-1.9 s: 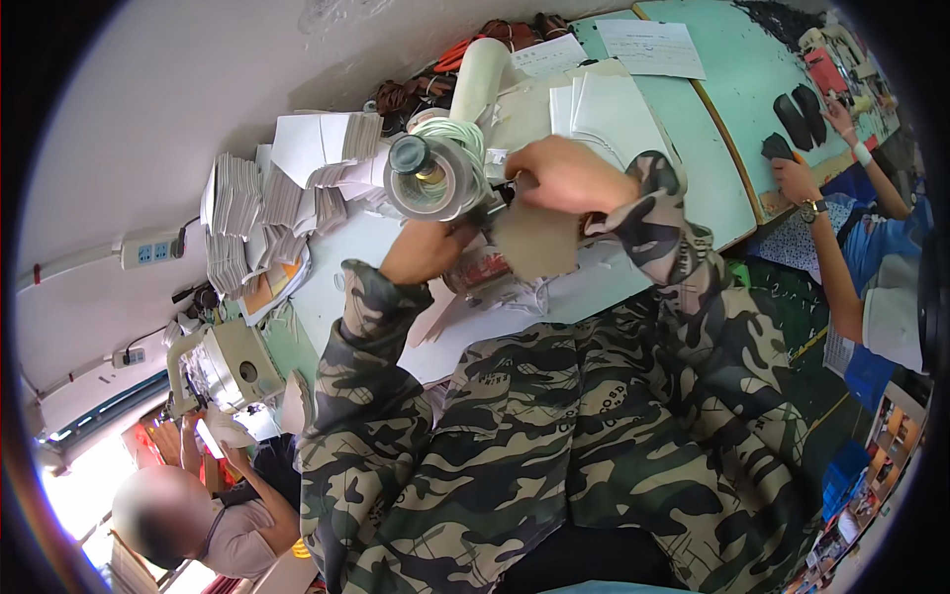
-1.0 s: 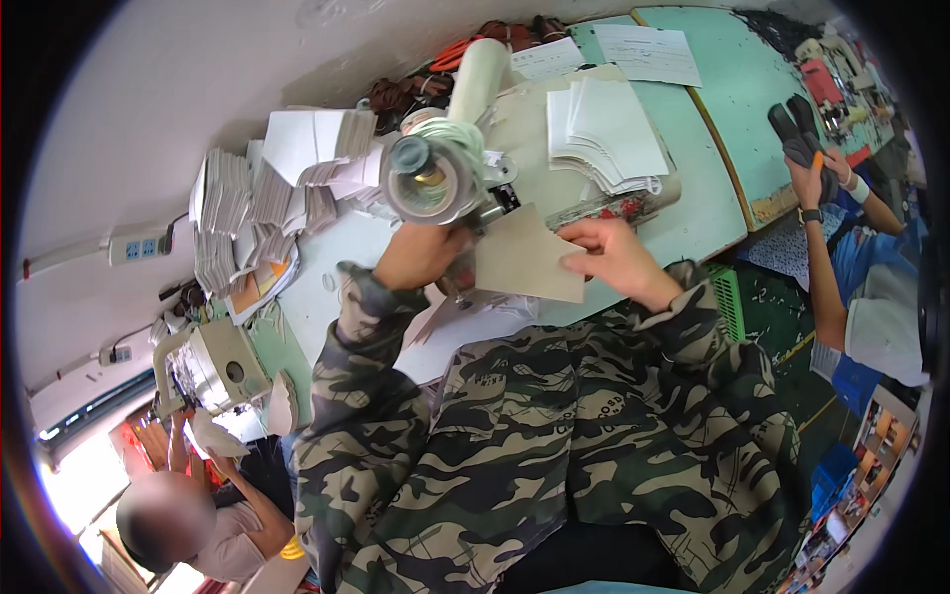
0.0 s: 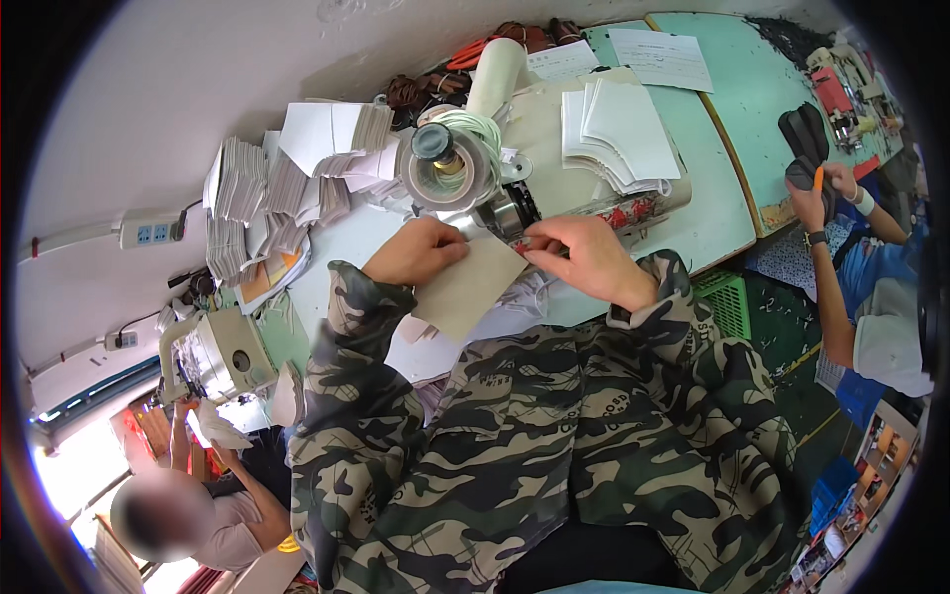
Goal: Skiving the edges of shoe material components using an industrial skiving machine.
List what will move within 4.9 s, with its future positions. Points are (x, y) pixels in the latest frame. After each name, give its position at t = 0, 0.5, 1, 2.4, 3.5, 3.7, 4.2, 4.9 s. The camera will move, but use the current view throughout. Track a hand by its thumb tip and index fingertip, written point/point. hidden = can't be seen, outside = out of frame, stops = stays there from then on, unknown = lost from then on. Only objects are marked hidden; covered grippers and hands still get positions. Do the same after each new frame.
beige and white shoe panel: (469, 285) (539, 253) (517, 267) (633, 127) hidden hidden hidden hidden
beige and white shoe panel: hidden hidden hidden (518, 255) (631, 117) (629, 114) (622, 129) (622, 129)
beige and white shoe panel: hidden hidden hidden hidden (420, 298) (422, 294) (449, 318) (472, 288)
left hand: (463, 250)/(457, 252) (479, 259)/(494, 262) (479, 222)/(469, 227) (478, 228)/(484, 223) (405, 290)/(402, 276) (405, 300)/(400, 282) (430, 305)/(434, 304) (460, 259)/(457, 260)
right hand: (535, 258)/(532, 238) (545, 210)/(542, 197) (553, 265)/(549, 249) (531, 221)/(519, 184) (637, 168)/(658, 117) (601, 165)/(642, 98) (560, 242)/(568, 194) (538, 258)/(533, 227)

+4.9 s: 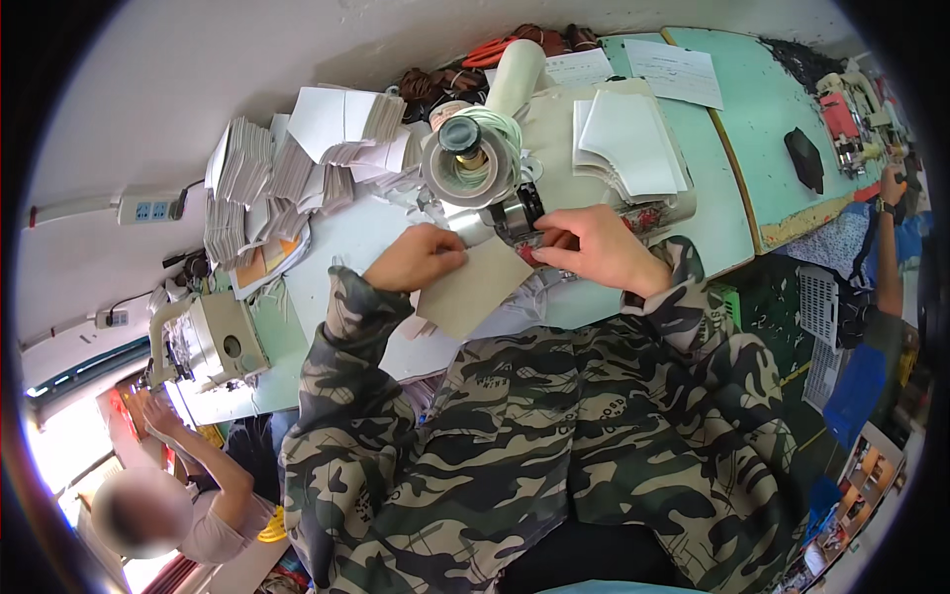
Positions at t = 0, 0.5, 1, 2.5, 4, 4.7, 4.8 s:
beige and white shoe panel: (473, 287) (546, 242) (500, 292) (630, 144) hidden hidden hidden
beige and white shoe panel: hidden hidden hidden (461, 286) (635, 142) stops
left hand: (462, 257)/(459, 258) (494, 229)/(484, 232) (468, 262)/(467, 270) (460, 250)/(451, 255) (404, 294)/(393, 278) stops
right hand: (541, 260)/(538, 230) (541, 207)/(535, 175) (533, 271)/(537, 267) (529, 276)/(536, 264) (571, 249)/(574, 219) (535, 216)/(543, 213) (520, 236)/(527, 230)

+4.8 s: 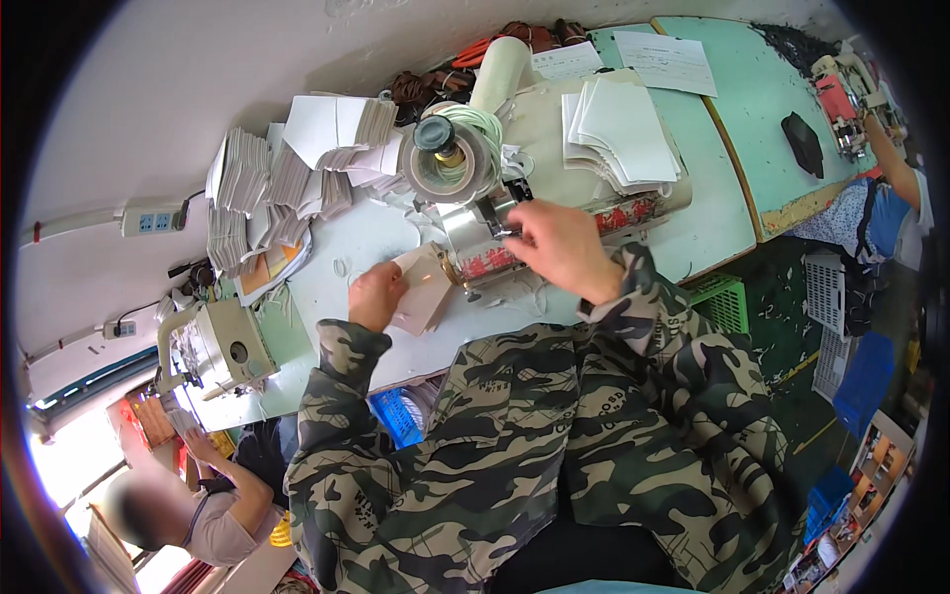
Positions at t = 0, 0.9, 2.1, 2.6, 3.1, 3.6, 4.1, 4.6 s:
beige and white shoe panel: (419, 287) (507, 257) (625, 126) (632, 131) stops
beige and white shoe panel: hidden hidden (421, 285) (424, 285) (423, 286) (423, 284) (463, 274) (510, 258)
left hand: (403, 286)/(396, 277) (480, 219)/(475, 214) (408, 284)/(398, 264) (408, 279)/(404, 268) (400, 277)/(395, 263) (399, 285)/(397, 276) (454, 243)/(452, 250) (488, 227)/(485, 223)
right hand: (516, 230)/(524, 224) (534, 219)/(525, 185) (626, 186)/(626, 160) (545, 275)/(544, 252) (547, 280)/(543, 261) (547, 285)/(543, 267) (539, 242)/(536, 215) (551, 214)/(537, 171)

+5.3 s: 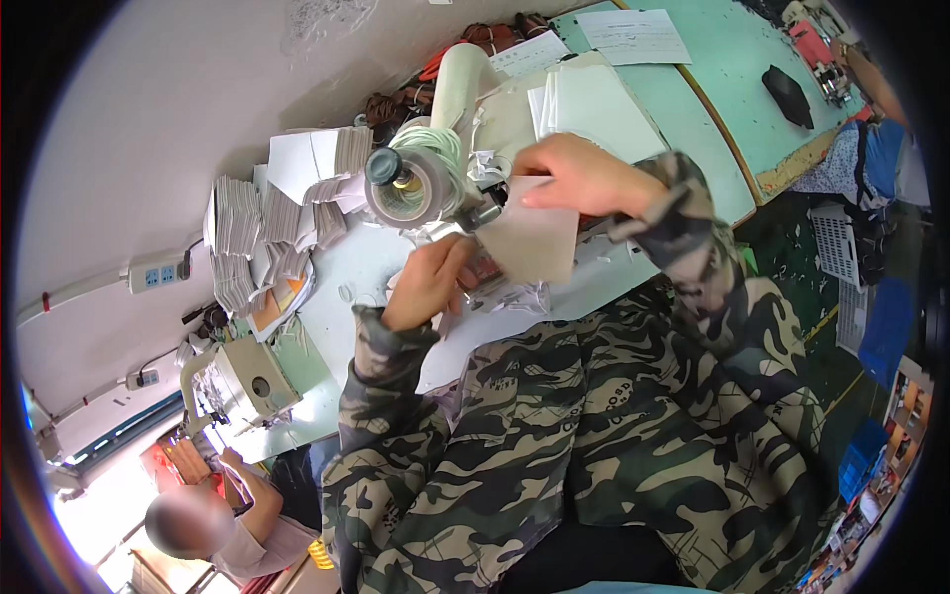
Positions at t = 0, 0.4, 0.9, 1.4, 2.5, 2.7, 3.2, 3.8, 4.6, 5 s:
beige and white shoe panel: (531, 238) (480, 288) (595, 89) (606, 104) (606, 104) (606, 104) (606, 104) hidden hidden hidden
beige and white shoe panel: hidden hidden (424, 304) (428, 302) (494, 265) (530, 238) (479, 284) (561, 126) (585, 119) (585, 119)
beige and white shoe panel: hidden hidden hidden hidden hidden hidden hidden (425, 295) (460, 283) (542, 232)
left hand: (467, 251)/(474, 261) (441, 252)/(442, 253) (416, 302)/(400, 286) (422, 304)/(410, 291) (471, 222)/(471, 205) (464, 252)/(469, 264) (443, 252)/(443, 257) (418, 299)/(403, 282) (447, 253)/(445, 258) (470, 232)/(470, 241)
right hand: (530, 204)/(521, 179) (516, 283)/(521, 282) (627, 141)/(624, 116) (534, 286)/(528, 264) (516, 222)/(507, 192) (529, 202)/(525, 186) (511, 269)/(511, 257) (600, 180)/(598, 145) (521, 247)/(523, 231) (534, 193)/(526, 168)

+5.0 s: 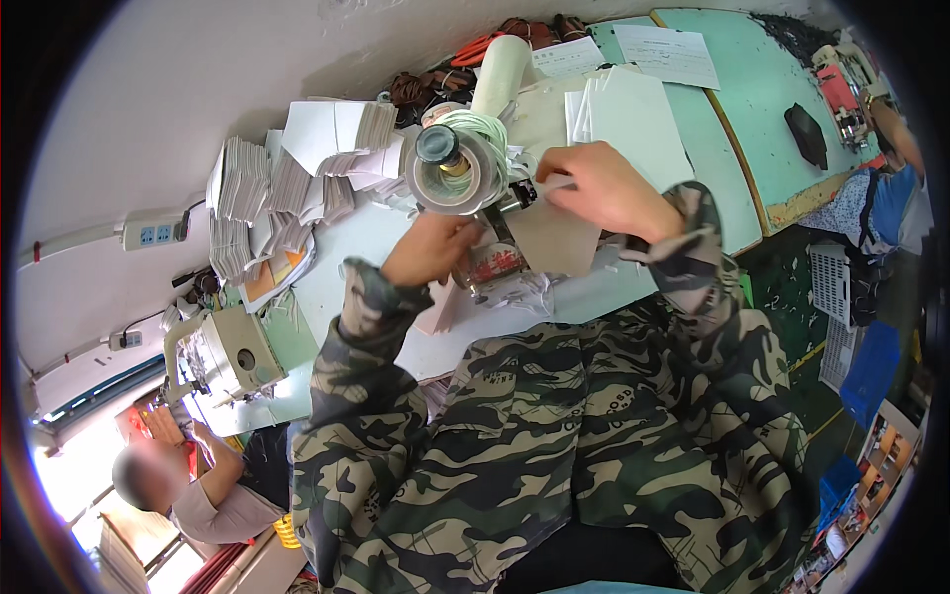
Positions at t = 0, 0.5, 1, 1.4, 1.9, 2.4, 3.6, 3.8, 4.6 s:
beige and white shoe panel: (552, 235) (486, 279) (617, 120) hidden hidden hidden hidden hidden hidden
stack of shoe panels: (617, 126) (617, 126) (617, 126) (598, 123) (544, 129) (500, 150) (661, 192) (674, 192) (674, 192)
beige and white shoe panel: hidden hidden (381, 289) (381, 289) (381, 289) (381, 289) (381, 289) (381, 289) (409, 285)
left hand: (485, 226)/(482, 234) (457, 245)/(455, 247) (521, 266)/(524, 262) (581, 145)/(536, 109) (524, 140)/(506, 120) (507, 176)/(448, 109) (571, 329)/(561, 289) (443, 315)/(419, 293) (409, 281)/(398, 253)
right hand: (553, 195)/(548, 169) (521, 274)/(525, 266) (645, 174)/(653, 137) (606, 111)/(602, 112) (549, 203)/(553, 143) (546, 176)/(540, 131) (670, 211)/(685, 198) (589, 281)/(606, 245) (480, 230)/(490, 198)

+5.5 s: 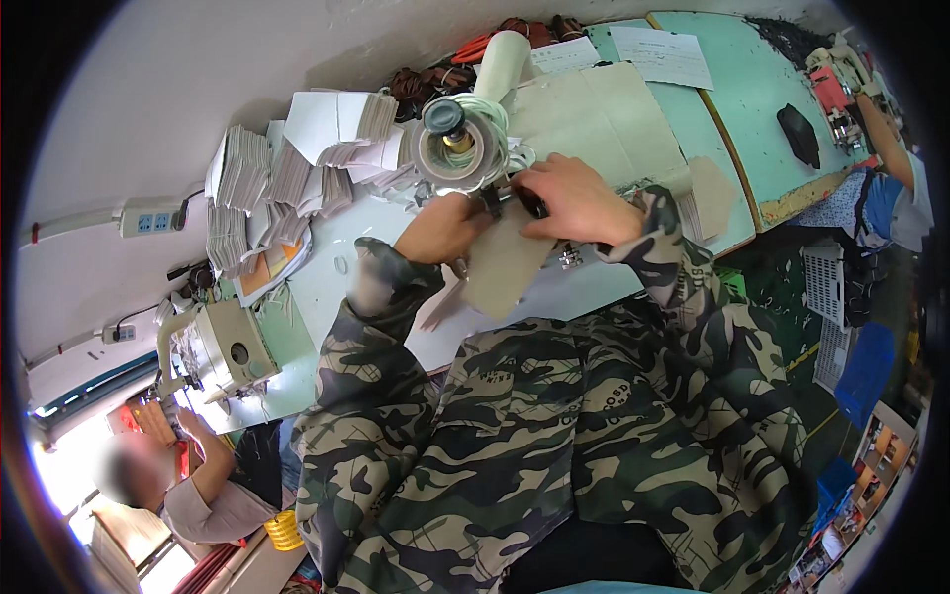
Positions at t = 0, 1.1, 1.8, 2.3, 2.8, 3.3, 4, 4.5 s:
beige and white shoe panel: (506, 263) (570, 215) (631, 119) stops
beige and white shoe panel: (436, 304) (436, 304) (436, 304) (436, 304) (436, 304) (503, 275) (510, 283) (563, 233)
dark round adjustment knob: (442, 116) (442, 116) (442, 116) (476, 107) (489, 108) stops
left hand: (482, 221)/(483, 221) (480, 226)/(473, 228) (426, 273)/(422, 255) (431, 271)/(429, 253) (426, 265)/(417, 255) (495, 227)/(489, 237) (490, 247)/(487, 256) (509, 214)/(516, 195)
right hand: (530, 217)/(527, 189) (573, 194)/(562, 171) (567, 249)/(566, 227) (456, 139)/(456, 118) (572, 239)/(568, 228) (562, 244)/(560, 220) (546, 264)/(550, 261) (577, 207)/(565, 178)

